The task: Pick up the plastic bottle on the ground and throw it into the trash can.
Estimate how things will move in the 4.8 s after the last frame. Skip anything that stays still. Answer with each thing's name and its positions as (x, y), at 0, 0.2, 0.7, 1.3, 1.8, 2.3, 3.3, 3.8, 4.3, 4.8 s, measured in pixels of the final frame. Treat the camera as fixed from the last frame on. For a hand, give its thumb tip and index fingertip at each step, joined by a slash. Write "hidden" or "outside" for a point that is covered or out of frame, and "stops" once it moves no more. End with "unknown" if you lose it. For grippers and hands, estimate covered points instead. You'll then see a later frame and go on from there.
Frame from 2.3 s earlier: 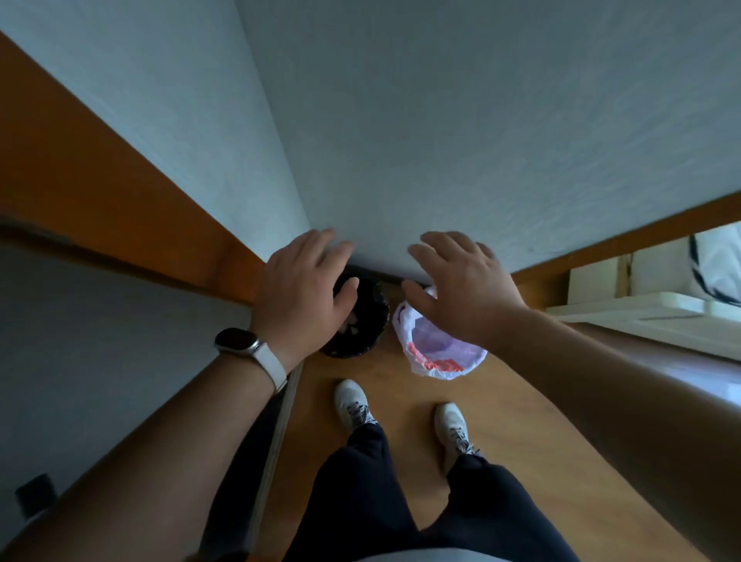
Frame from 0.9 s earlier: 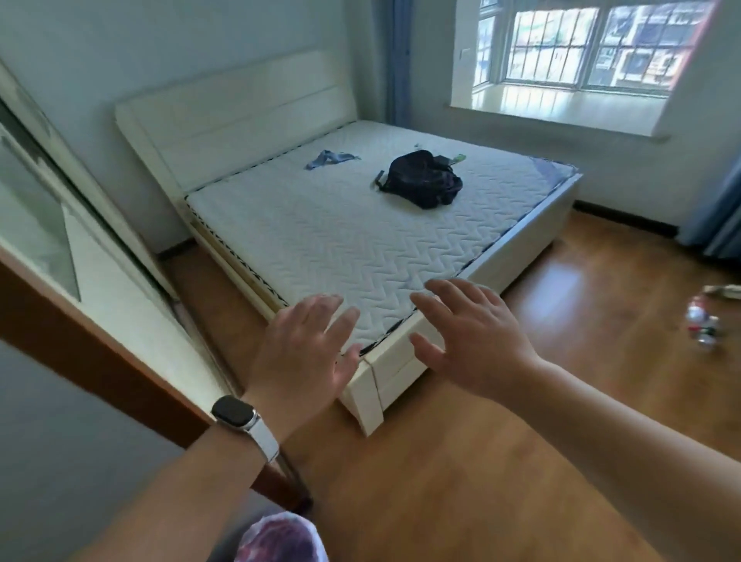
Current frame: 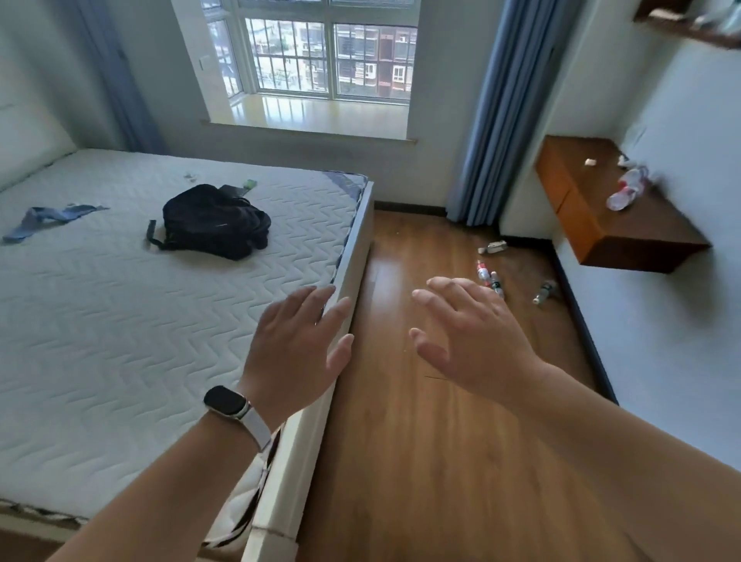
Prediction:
left hand: (344, 337)/(339, 305) (368, 303)/(366, 275) (436, 235)/(435, 215) (494, 185)/(491, 176) (484, 164)/(484, 156) (473, 141)/(477, 134) (513, 139)/(517, 138) (503, 204)/(506, 205) (486, 268)/(493, 266) (481, 274)/(488, 273)
right hand: (418, 334)/(423, 298) (437, 304)/(446, 275) (480, 238)/(486, 226) (542, 190)/(545, 188) (525, 169)/(531, 169) (502, 143)/(511, 145) (535, 149)/(540, 153) (517, 214)/(522, 219) (498, 277)/(504, 278) (496, 284)/(503, 285)

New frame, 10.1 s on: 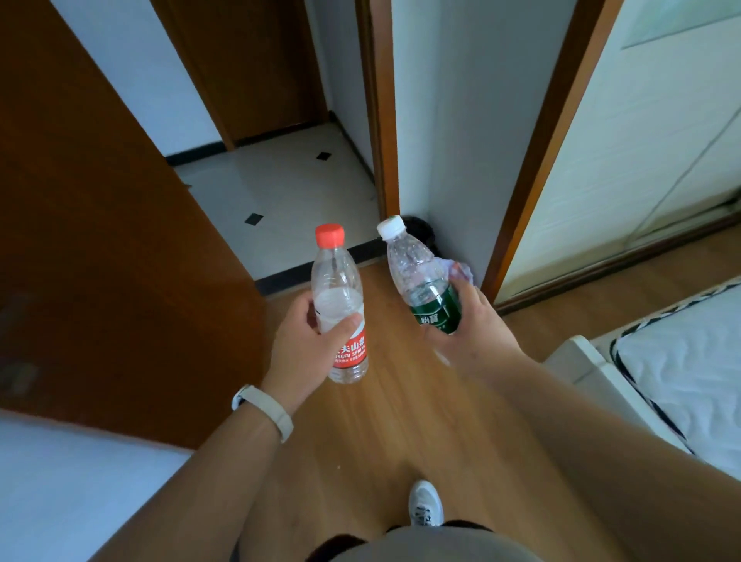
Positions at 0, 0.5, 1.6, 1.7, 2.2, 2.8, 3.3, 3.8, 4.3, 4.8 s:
clear bottle with red label and red cap: (339, 306) (360, 217) (412, 215) (419, 229) (433, 273) (434, 280) (434, 280) hidden hidden hidden
clear bottle with green label and white cap: (424, 287) (447, 245) (456, 257) (458, 265) (454, 292) (449, 298) (449, 298) (449, 298) hidden hidden
left hand: (358, 316)/(333, 292) (372, 226)/(355, 209) (417, 218)/(414, 214) (425, 233)/(421, 228) (436, 278)/(430, 270) (423, 259)/(427, 252) (402, 195)/(409, 186) (410, 175)/(425, 168) (549, 215)/(575, 208) outside
right hand: (422, 326)/(445, 279) (429, 250)/(456, 221) (434, 236)/(454, 232) (439, 246)/(459, 243) (442, 277)/(457, 278) (441, 265)/(451, 260) (430, 207)/(442, 201) (439, 183)/(459, 187) (591, 249)/(625, 252) outside

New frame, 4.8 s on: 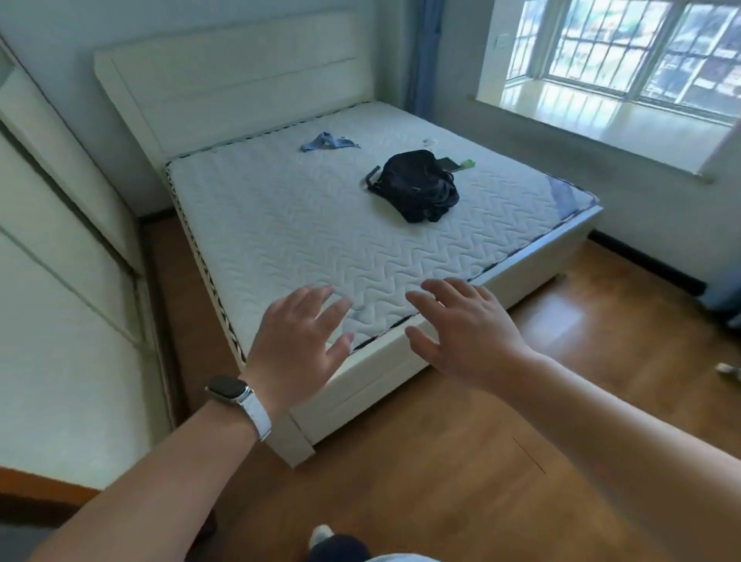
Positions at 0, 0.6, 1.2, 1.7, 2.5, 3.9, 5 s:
left hand: (346, 336)/(342, 306) (406, 226)/(412, 210) (506, 212)/(521, 203) (640, 200)/(652, 194) outside outside outside
right hand: (412, 332)/(415, 300) (453, 231)/(468, 220) (554, 233)/(579, 234) (688, 226)/(710, 225) outside outside outside

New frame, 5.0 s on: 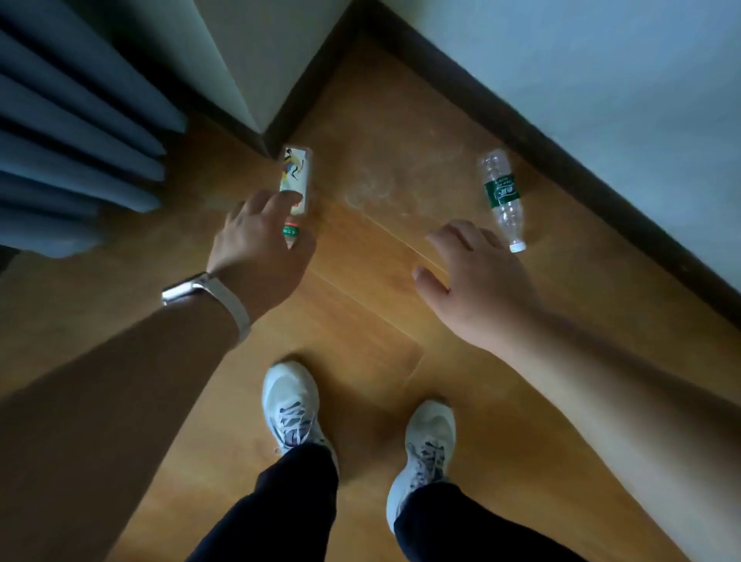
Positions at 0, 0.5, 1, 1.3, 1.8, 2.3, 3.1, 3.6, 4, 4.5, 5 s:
square tea bottle with white illustrated label: (294, 191) (299, 184) (362, 200) (385, 207) (368, 197) (177, 225) hidden hidden hidden hidden hidden
clear bottle with green label and white cap: (502, 197) (502, 197) (499, 190) (500, 190) (454, 188) (434, 201) hidden hidden hidden hidden hidden
left hand: (309, 225)/(296, 192) (322, 206)/(282, 185) (377, 218)/(350, 196) (399, 227)/(371, 203) (385, 221)/(354, 199) (236, 297)/(109, 247) unknown
right hand: (418, 263)/(430, 236) (432, 226)/(443, 206) (477, 215)/(503, 192) (482, 218)/(513, 192) (449, 224)/(464, 187) (450, 299)/(489, 192) unknown

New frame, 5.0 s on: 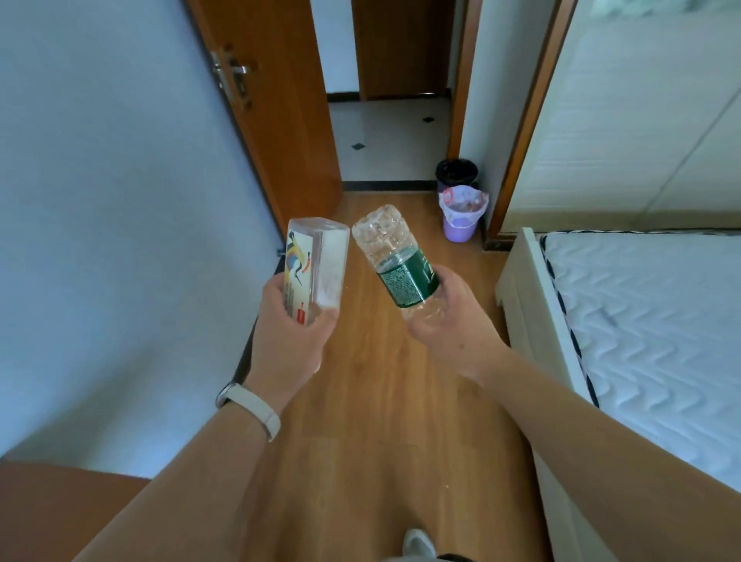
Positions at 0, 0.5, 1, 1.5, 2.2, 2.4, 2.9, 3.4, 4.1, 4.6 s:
square tea bottle with white illustrated label: (314, 280) (349, 203) (327, 128) (333, 99) (393, 59) (401, 55) (425, 61) (445, 89) (466, 176) (457, 187)
clear bottle with green label and white cap: (404, 273) (433, 215) (391, 138) (388, 116) (432, 73) (439, 71) (451, 74) (469, 106) (482, 185) (470, 193)
left hand: (337, 308)/(302, 276) (362, 227)/(341, 204) (338, 146)/(328, 131) (342, 116)/(334, 105) (399, 72)/(392, 64) (407, 69)/(401, 60) (426, 71)/(425, 66) (445, 97)/(444, 91) (464, 182)/(461, 177) (459, 182)/(460, 179)
right hand: (403, 313)/(422, 264) (427, 244)/(449, 211) (380, 158)/(408, 140) (378, 130)/(402, 118) (425, 88)/(438, 74) (431, 82)/(448, 73) (441, 83)/(458, 79) (456, 112)/(473, 111) (471, 187)/(484, 190) (470, 191)/(481, 193)

